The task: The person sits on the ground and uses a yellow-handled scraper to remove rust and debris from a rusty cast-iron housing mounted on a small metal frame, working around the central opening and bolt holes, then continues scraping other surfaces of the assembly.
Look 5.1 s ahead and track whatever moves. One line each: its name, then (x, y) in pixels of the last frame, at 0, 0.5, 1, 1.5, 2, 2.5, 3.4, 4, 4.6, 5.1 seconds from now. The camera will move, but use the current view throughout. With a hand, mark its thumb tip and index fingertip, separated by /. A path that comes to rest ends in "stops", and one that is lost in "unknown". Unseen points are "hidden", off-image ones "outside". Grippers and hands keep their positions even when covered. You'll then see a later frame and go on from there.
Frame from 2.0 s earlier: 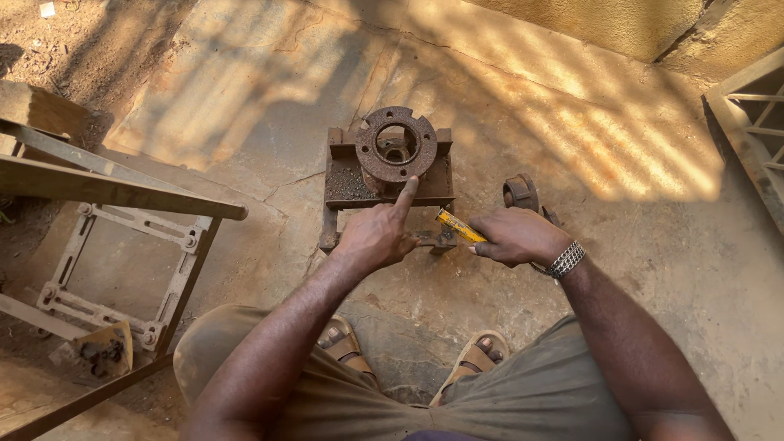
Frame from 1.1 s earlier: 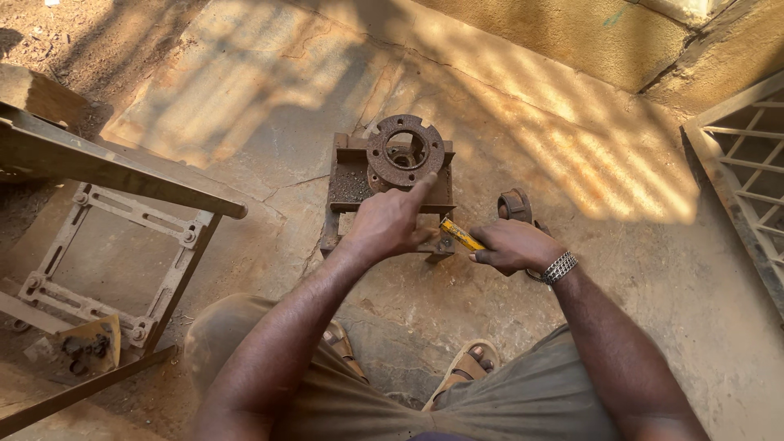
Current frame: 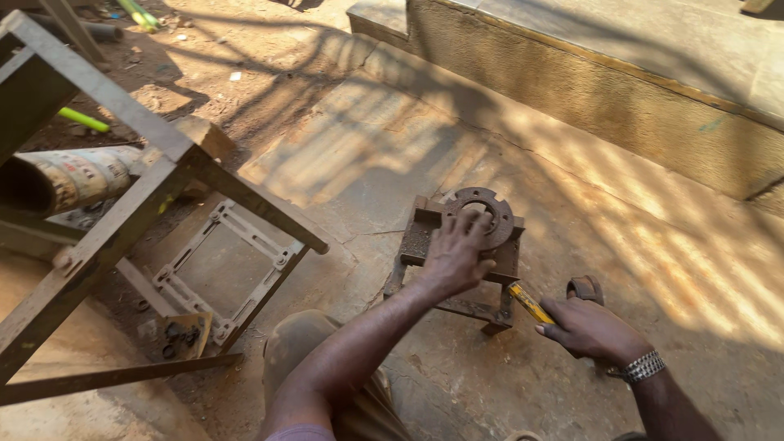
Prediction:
yellow-handled scraper: (539, 314) (556, 256) (545, 193) (559, 192) (571, 190) (564, 186) (536, 182) (545, 178) (523, 185) (515, 190)
left hand: (491, 267)/(484, 215) (498, 253)/(447, 191) (499, 254)/(444, 195) (511, 259)/(453, 199) stops
right hand: (537, 328)/(548, 317) (542, 269)/(545, 254) (529, 195)/(541, 183) (538, 185)/(551, 185) (547, 182)/(560, 185) (541, 176)/(551, 177) (516, 177)/(529, 177) (526, 172)/(535, 172) (503, 184)/(513, 182) (494, 196)/(502, 191)

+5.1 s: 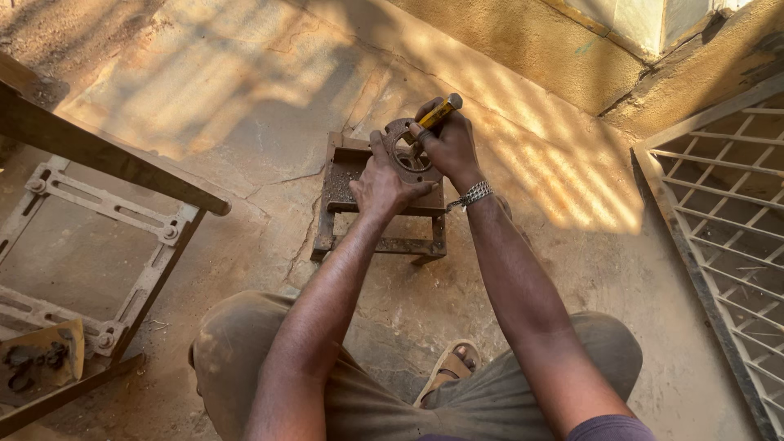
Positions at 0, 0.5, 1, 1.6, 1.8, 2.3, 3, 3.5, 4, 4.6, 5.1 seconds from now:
yellow-handled scraper: (431, 119) (415, 116) (414, 129) (469, 131) (465, 131) (469, 132) (461, 125) (460, 125) (467, 116) (495, 177) (524, 190)
rusty cast-iron flanged housing: (409, 156) (403, 157) (402, 156) (410, 156) (411, 155) (412, 156) (412, 153) (414, 155) (414, 156) (407, 157) (389, 159)
left hand: (434, 186)/(368, 129) (429, 186)/(365, 131) (429, 185)/(363, 128) (433, 187)/(369, 128) (434, 186)/(367, 130) (439, 183)/(369, 124) (437, 184)/(371, 126) (438, 185)/(373, 129) (436, 187)/(372, 129) (409, 186)/(370, 130) (379, 201)/(393, 152)
right hand: (410, 127)/(418, 121) (400, 129)/(407, 120) (401, 148)/(410, 141) (445, 135)/(451, 127) (443, 145)/(453, 136) (443, 141)/(452, 132) (442, 141)/(453, 130) (445, 145)/(454, 131) (443, 130)/(452, 118) (473, 172)/(481, 165) (544, 176)/(511, 176)

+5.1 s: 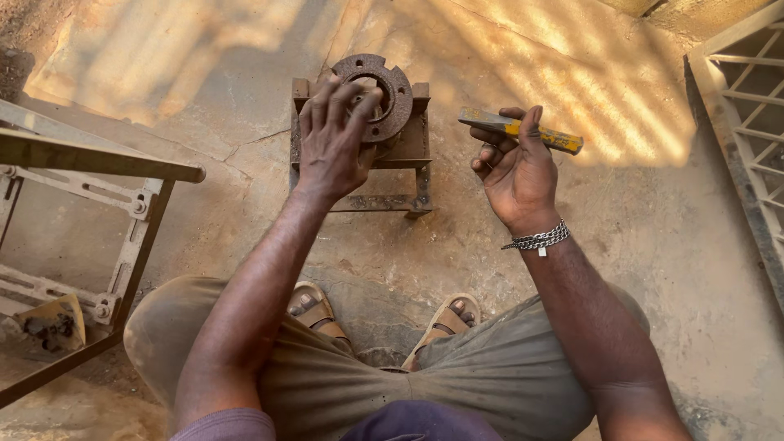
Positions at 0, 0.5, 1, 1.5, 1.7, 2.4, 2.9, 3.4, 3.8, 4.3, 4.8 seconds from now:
yellow-handled scraper: (521, 130) (515, 127) (497, 128) (484, 134) (480, 134) (462, 151) (455, 144) (395, 96) (399, 99) (393, 91) (394, 93)
rusty cast-iron flanged housing: (369, 104) (361, 103) (353, 119) (356, 125) (349, 126) (369, 121) (367, 118) (371, 119) (383, 119) stops
left hand: (366, 153)/(370, 96) (401, 136)/(373, 130) (362, 122)/(336, 124) (362, 153)/(345, 136) (353, 162)/(332, 136) (359, 97)/(353, 110) (326, 78)/(328, 91) (328, 74)/(352, 107) (340, 70)/(356, 99) (341, 74)/(359, 107) (337, 72)/(359, 106)
right hand: (543, 110)/(507, 114) (538, 108)/(501, 112) (512, 110)/(480, 115) (495, 117)/(468, 123) (490, 120)/(464, 125) (461, 146)/(446, 148) (454, 137)/(445, 137) (376, 90)/(394, 81) (387, 92)/(396, 86) (384, 87)/(394, 84) (381, 85)/(392, 85)

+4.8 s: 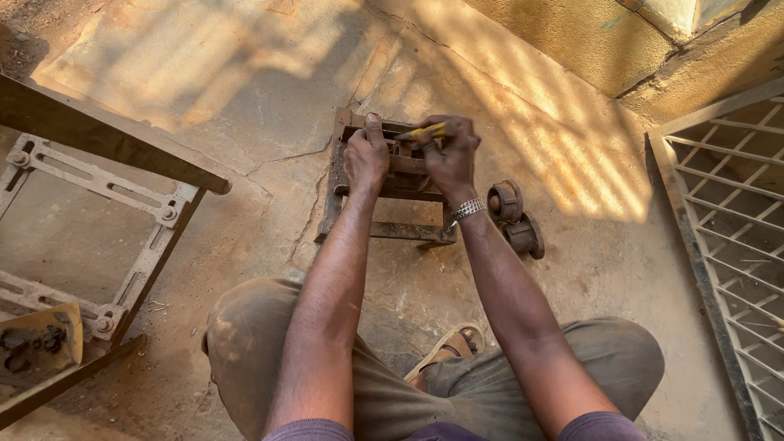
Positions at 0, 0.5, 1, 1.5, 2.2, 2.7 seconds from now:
yellow-handled scraper: (426, 132) (431, 131) (437, 128) (433, 129) (448, 136) (451, 140)
right hand: (416, 124)/(425, 126) (423, 124)/(427, 119) (431, 125)/(439, 116) (428, 122)/(432, 116) (437, 137)/(444, 128) (441, 143)/(448, 135)

